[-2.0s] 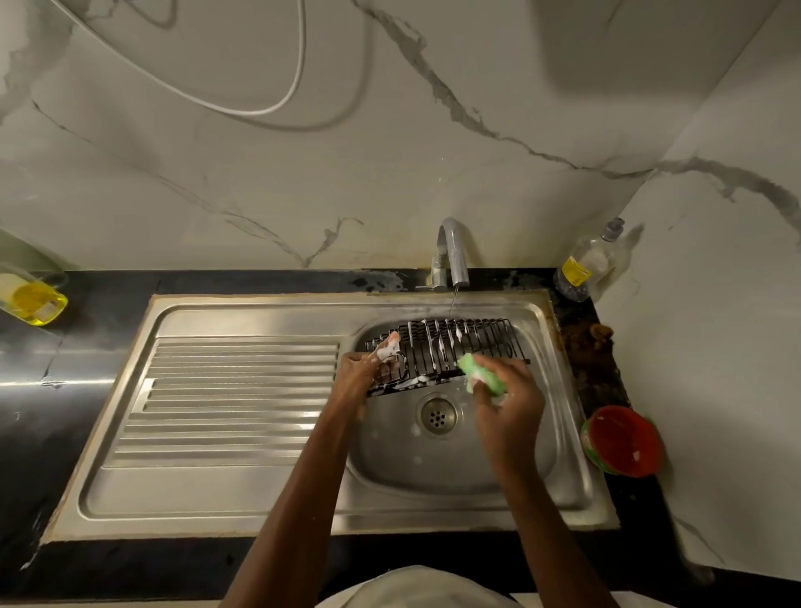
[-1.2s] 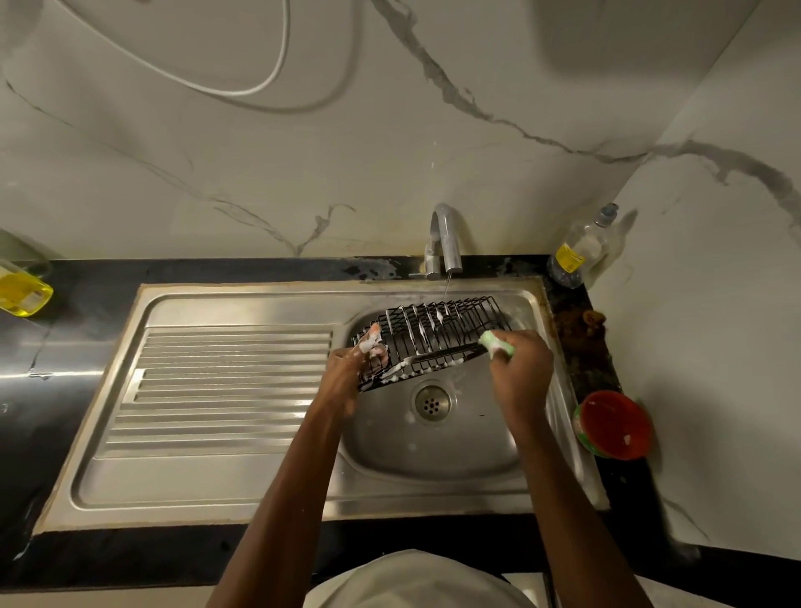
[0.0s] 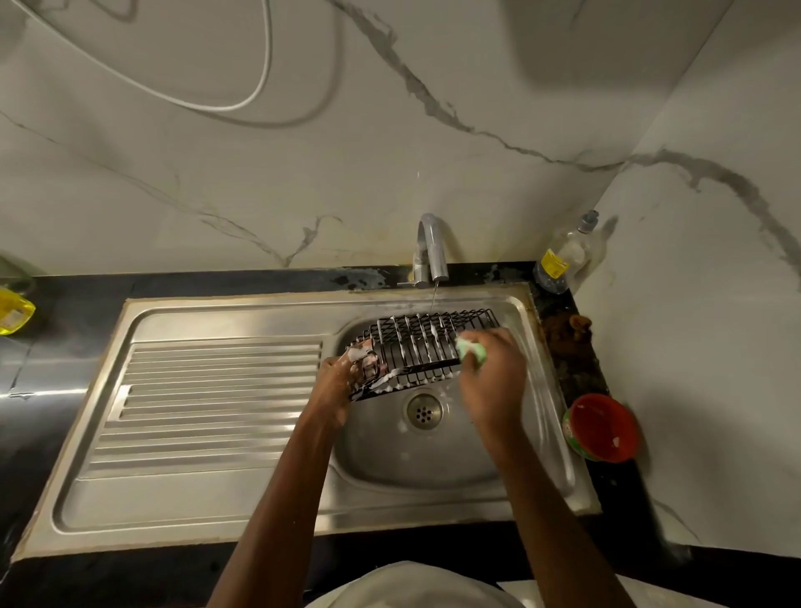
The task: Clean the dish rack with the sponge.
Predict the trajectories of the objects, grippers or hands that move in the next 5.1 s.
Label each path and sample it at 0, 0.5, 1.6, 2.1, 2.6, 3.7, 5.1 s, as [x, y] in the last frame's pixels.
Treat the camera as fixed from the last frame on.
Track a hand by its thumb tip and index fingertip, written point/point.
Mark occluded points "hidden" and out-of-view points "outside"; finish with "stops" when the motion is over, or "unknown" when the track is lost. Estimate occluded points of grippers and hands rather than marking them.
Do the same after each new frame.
black wire dish rack: [425, 350] [421, 355] [428, 371] [425, 364] [424, 354] [421, 376] [430, 372]
green sponge: [471, 350] [483, 331] [503, 350] [507, 366] [529, 371] [485, 369] [466, 365]
left hand: [376, 353]/[383, 355] [377, 359]/[385, 363] [374, 368]/[377, 372] [370, 372]/[375, 374] [365, 368]/[376, 368] [358, 355]/[375, 358] [418, 371]/[347, 368]
right hand: [467, 355]/[464, 334] [481, 337]/[488, 317] [506, 356]/[511, 338] [507, 377]/[510, 355] [531, 377]/[531, 360] [493, 371]/[489, 364] [475, 365]/[481, 349]

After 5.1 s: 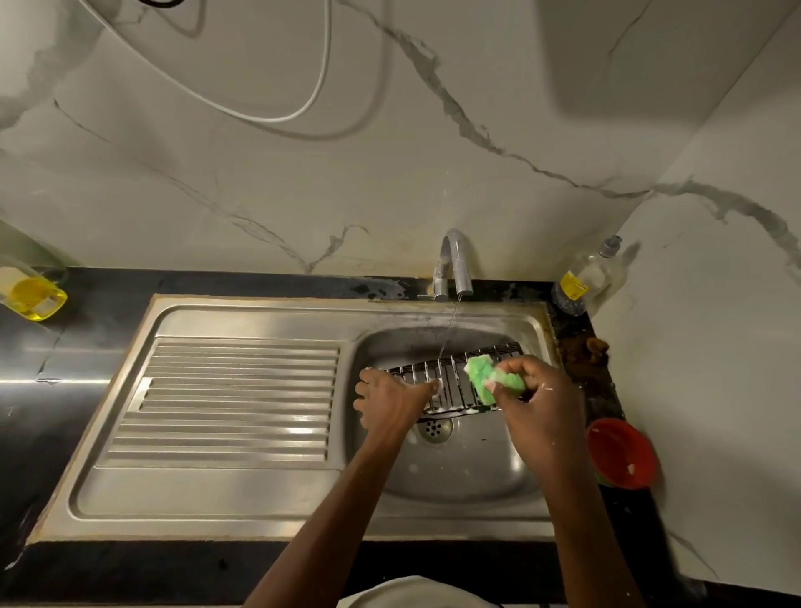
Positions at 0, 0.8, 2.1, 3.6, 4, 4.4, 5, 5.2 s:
black wire dish rack: [451, 384] [452, 391] [442, 382] [435, 377] [432, 379] [430, 384] [429, 373] [424, 373]
green sponge: [489, 379] [471, 384] [531, 354] [500, 363] [457, 387] [486, 376] [474, 397] [509, 375]
left hand: [437, 383]/[367, 375] [439, 385]/[363, 373] [434, 380]/[363, 375] [393, 390]/[370, 360] [391, 394]/[372, 363] [394, 393]/[369, 371] [376, 392]/[366, 371] [371, 398]/[365, 372]
right hand: [498, 379]/[505, 363] [470, 406]/[471, 381] [541, 375]/[547, 349] [494, 383]/[490, 350] [476, 394]/[463, 367] [483, 395]/[474, 365] [480, 413]/[470, 380] [521, 382]/[517, 353]

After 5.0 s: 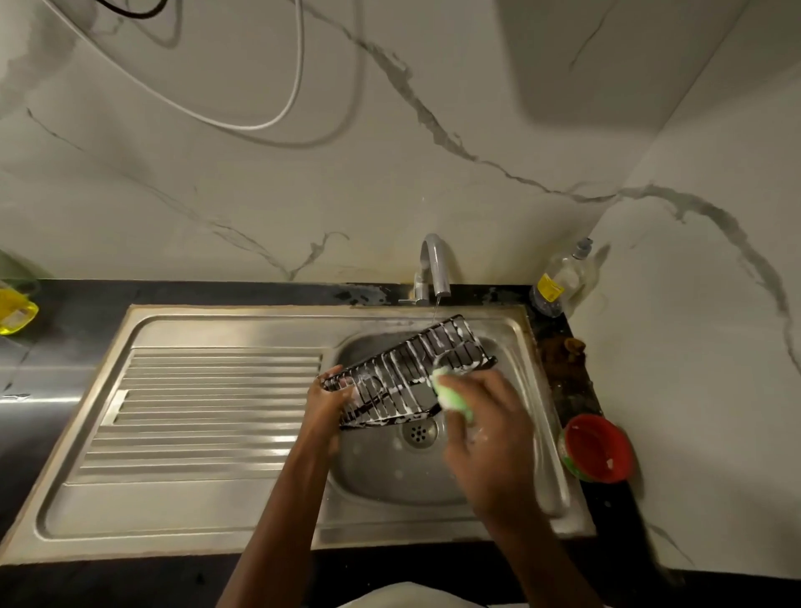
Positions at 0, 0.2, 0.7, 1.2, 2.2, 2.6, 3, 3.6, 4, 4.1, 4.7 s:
black wire dish rack: [411, 375] [405, 376] [405, 372] [407, 360] [404, 372] [400, 372] [402, 377] [398, 387] [391, 375] [400, 374] [439, 396]
green sponge: [451, 392] [486, 371] [452, 391] [406, 425] [489, 376] [477, 385] [502, 363] [475, 360] [462, 365] [456, 369] [433, 413]
left hand: [358, 395]/[348, 375] [353, 402]/[347, 377] [355, 401]/[359, 387] [362, 394]/[372, 381] [361, 399]/[369, 382] [355, 397]/[370, 385] [346, 401]/[366, 390] [351, 404]/[357, 405] [321, 397]/[342, 402] [330, 382]/[347, 389] [375, 403]/[382, 404]
right hand: [457, 408]/[447, 376] [497, 378]/[493, 349] [463, 400]/[457, 375] [437, 429]/[422, 398] [498, 380]/[500, 354] [480, 389]/[485, 364] [508, 365]/[502, 350] [485, 361]/[470, 346] [470, 368]/[453, 351] [465, 371]/[453, 354] [440, 415]/[435, 404]

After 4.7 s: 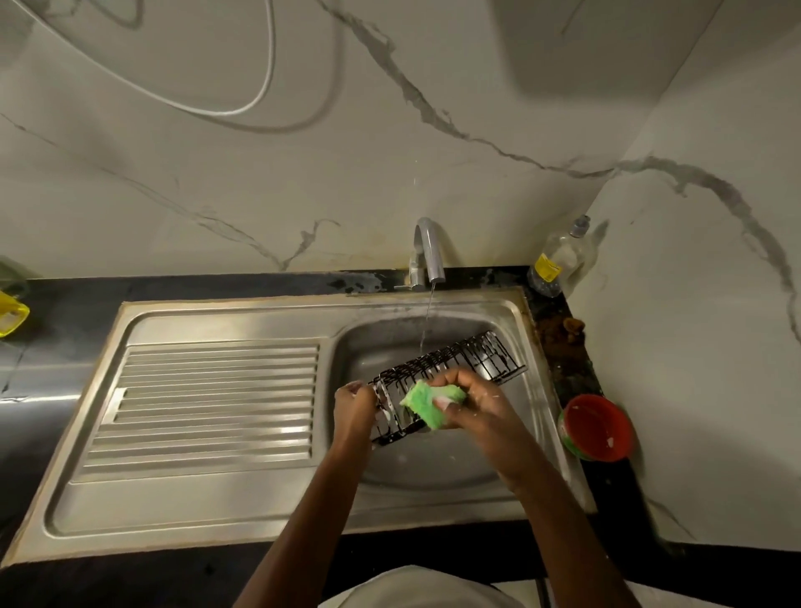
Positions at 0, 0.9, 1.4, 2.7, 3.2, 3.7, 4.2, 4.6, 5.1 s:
black wire dish rack: [438, 382] [452, 377] [446, 379] [439, 372] [437, 375] [433, 374] [435, 380] [443, 392] [453, 367]
green sponge: [431, 402] [434, 376] [406, 402] [447, 375] [489, 364] [483, 342] [465, 369] [535, 363] [427, 401]
left hand: [374, 392]/[381, 393] [385, 383]/[392, 377] [380, 383]/[385, 377] [375, 383]/[382, 375] [374, 383]/[382, 377] [375, 381]/[381, 380] [373, 374]/[374, 378] [370, 378]/[374, 386] [376, 377]/[400, 377]
right hand: [437, 404]/[433, 394] [440, 397]/[429, 366] [421, 418]/[405, 388] [450, 388]/[449, 358] [498, 374]/[491, 346] [501, 355]/[494, 323] [487, 379]/[470, 361] [544, 386]/[533, 365] [461, 418]/[439, 403]

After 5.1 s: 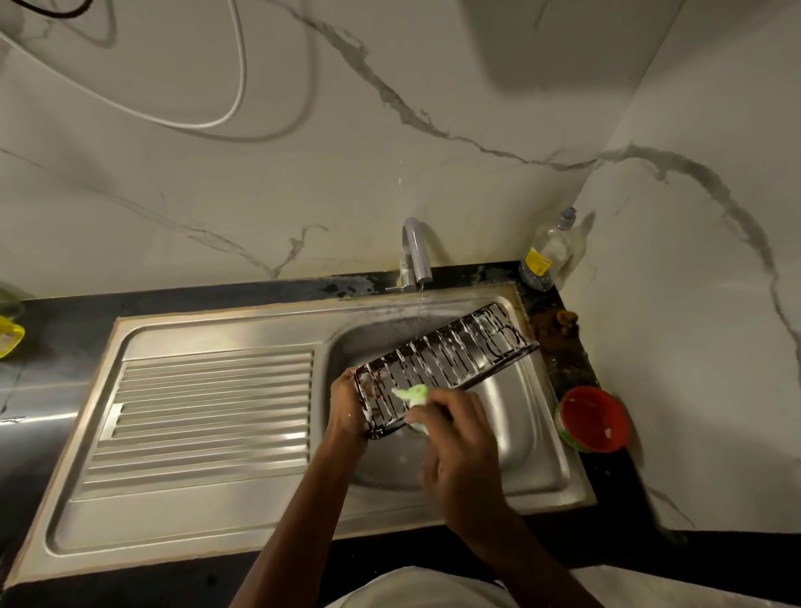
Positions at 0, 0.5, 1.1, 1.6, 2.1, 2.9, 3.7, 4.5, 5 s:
black wire dish rack: [443, 366] [432, 376] [425, 401] [435, 414] [442, 406] [437, 388] [387, 378] [426, 395] [431, 398]
green sponge: [414, 401] [443, 398] [472, 345] [445, 373] [433, 380] [404, 359] [408, 355] [428, 342] [408, 367]
left hand: [367, 380]/[391, 378] [363, 376]/[365, 374] [392, 395]/[364, 354] [421, 416]/[405, 354] [380, 370]/[391, 392] [359, 363]/[373, 383] [320, 359]/[345, 350] [346, 378]/[361, 372] [350, 368]/[374, 382]
right hand: [448, 416]/[427, 403] [461, 414]/[445, 397] [480, 352]/[472, 326] [460, 383]/[442, 364] [442, 385]/[428, 372] [422, 389]/[404, 356] [413, 365]/[406, 330] [439, 355]/[435, 327] [412, 395]/[398, 358]

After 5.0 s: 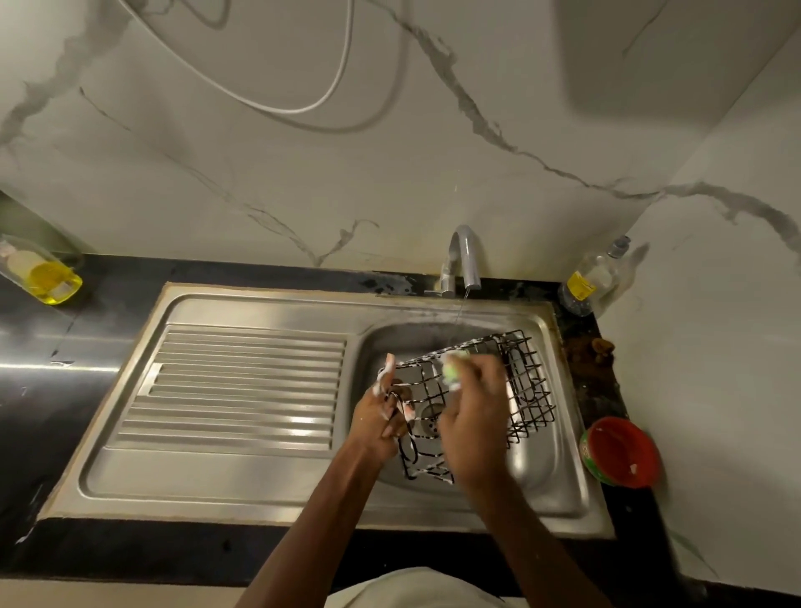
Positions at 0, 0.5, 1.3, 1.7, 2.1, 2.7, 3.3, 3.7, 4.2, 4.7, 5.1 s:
black wire dish rack: [468, 404] [468, 398] [463, 394] [462, 399] [458, 395] [454, 385] [452, 382] [448, 379] [442, 390] [440, 427] [443, 428]
green sponge: [453, 369] [420, 394] [430, 410] [440, 417] [448, 419] [476, 407] [502, 383] [507, 366] [474, 374] [486, 347] [515, 360]
left hand: [391, 362]/[413, 379] [391, 370]/[410, 368] [382, 365]/[393, 383] [380, 367]/[403, 378] [379, 362]/[393, 394] [375, 357]/[392, 384] [373, 359]/[380, 396] [370, 355]/[376, 389] [368, 363]/[377, 394] [373, 375]/[366, 410] [375, 381]/[370, 406]
right hand: [453, 397]/[444, 359] [442, 413]/[424, 392] [455, 426]/[439, 397] [459, 436]/[443, 411] [469, 437]/[451, 408] [494, 414]/[479, 393] [510, 403]/[505, 377] [519, 384]/[516, 360] [478, 379]/[488, 347] [492, 351]/[503, 329] [519, 371]/[530, 351]

